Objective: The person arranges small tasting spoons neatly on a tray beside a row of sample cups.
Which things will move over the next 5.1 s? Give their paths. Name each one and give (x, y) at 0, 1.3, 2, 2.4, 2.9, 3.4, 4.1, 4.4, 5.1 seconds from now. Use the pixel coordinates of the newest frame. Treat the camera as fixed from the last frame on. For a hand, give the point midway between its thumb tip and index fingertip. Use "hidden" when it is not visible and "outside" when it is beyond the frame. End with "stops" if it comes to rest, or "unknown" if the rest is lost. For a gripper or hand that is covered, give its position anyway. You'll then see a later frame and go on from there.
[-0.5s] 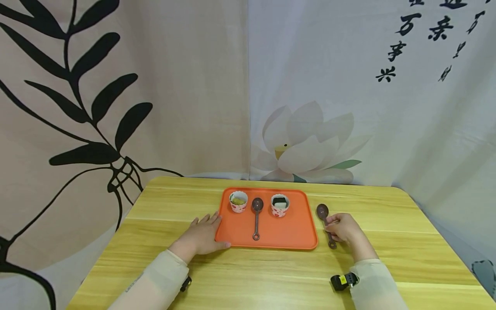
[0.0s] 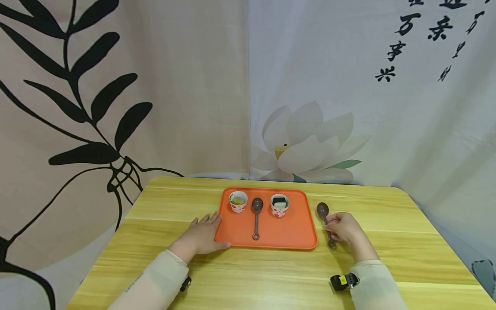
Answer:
brown plastic tasting spoon: (326, 224) (317, 218) (309, 216) (305, 218) (302, 219) (300, 221) stops
right hand: (321, 224) (313, 217) (304, 216) (300, 216) (298, 217) (296, 219) stops

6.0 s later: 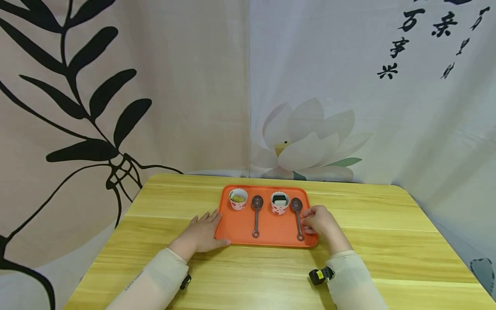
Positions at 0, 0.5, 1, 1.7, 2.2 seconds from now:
right hand: (298, 220) (300, 218) (302, 217) (307, 217) (308, 216)

